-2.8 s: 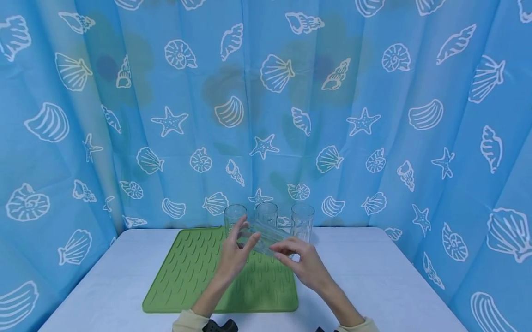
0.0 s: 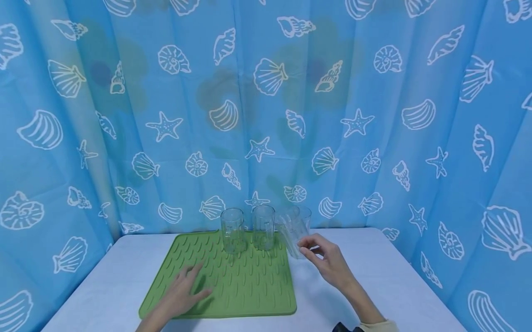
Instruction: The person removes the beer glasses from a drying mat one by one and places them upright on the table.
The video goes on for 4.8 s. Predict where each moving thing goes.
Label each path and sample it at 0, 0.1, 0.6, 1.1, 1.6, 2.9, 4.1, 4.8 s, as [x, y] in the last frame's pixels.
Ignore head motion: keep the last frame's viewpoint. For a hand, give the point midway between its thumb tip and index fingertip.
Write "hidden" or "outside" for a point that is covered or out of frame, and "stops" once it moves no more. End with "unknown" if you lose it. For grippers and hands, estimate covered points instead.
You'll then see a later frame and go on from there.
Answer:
clear glass beer mug: [293, 234] [295, 233] [307, 225] [318, 222] [328, 225] [326, 234] stops
left hand: [215, 270] [213, 273] [213, 282] stops
right hand: [302, 243] [304, 242] [315, 236] [323, 232] [331, 231] stops

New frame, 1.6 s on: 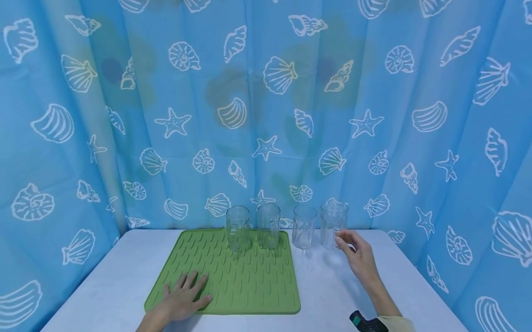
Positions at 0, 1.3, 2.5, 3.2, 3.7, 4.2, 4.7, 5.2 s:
right hand: [337, 232] [333, 236] [332, 235] [333, 235] [334, 233] [327, 230] [301, 234] [286, 233]

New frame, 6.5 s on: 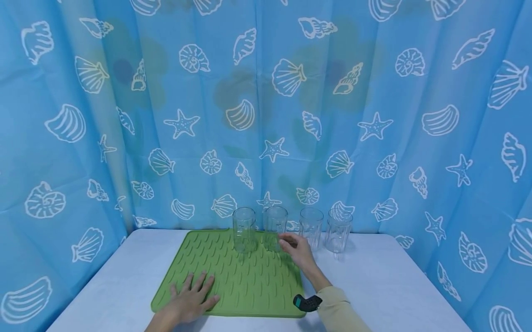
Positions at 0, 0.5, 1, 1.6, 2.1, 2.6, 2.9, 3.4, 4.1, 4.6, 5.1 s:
clear glass beer mug: [275, 229] [277, 231] [280, 231] [282, 229] [284, 230] [283, 229] [283, 228] [285, 226] [287, 225] [284, 225] [281, 226]
right hand: [283, 235] [281, 236] [283, 237] [286, 238] [289, 242] [289, 242] [292, 239] [296, 234] stops

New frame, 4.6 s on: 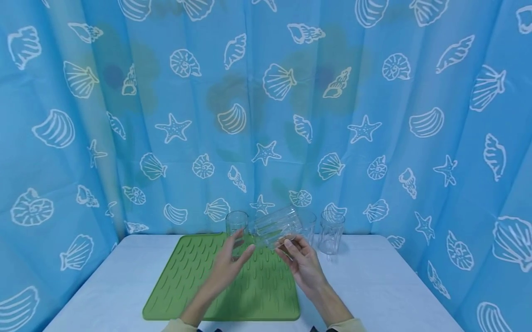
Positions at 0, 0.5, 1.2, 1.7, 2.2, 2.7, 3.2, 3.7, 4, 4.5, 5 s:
clear glass beer mug: [277, 227] [273, 228] [273, 229] [271, 230] [267, 240] [265, 247] [265, 248] [266, 243] [266, 240] [268, 240] [283, 247]
left hand: [253, 233] [254, 225] [255, 225] [252, 221] [253, 222] [259, 226] [260, 227] [258, 226] [257, 227] [246, 242] [224, 271]
right hand: [289, 236] [288, 238] [286, 239] [289, 240] [285, 241] [274, 254] [273, 258] [275, 258] [276, 256] [282, 257] [294, 261]

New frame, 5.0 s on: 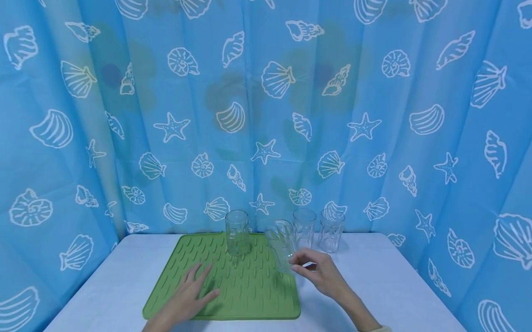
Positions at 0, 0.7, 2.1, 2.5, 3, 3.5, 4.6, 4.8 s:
clear glass beer mug: [283, 246] [300, 253] [309, 257] stops
left hand: [224, 270] [214, 283] stops
right hand: [294, 260] [306, 265] [315, 270] [317, 270] [314, 263] [283, 271] [241, 245] [238, 244]

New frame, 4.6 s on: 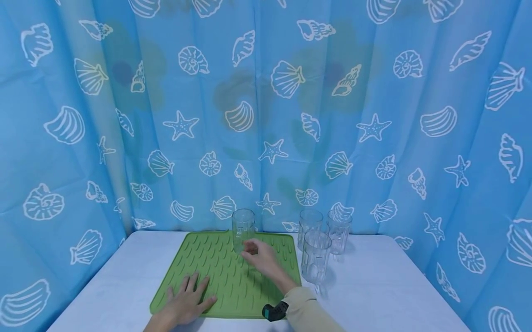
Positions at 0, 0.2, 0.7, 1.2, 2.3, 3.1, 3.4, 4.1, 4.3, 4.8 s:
clear glass beer mug: [244, 231] [244, 231] [243, 232] [244, 232] [259, 237] [271, 237] [272, 236] [280, 227] stops
right hand: [247, 244] [244, 243] [245, 242] [247, 243] [264, 251] [276, 253] [277, 251] [287, 241] stops

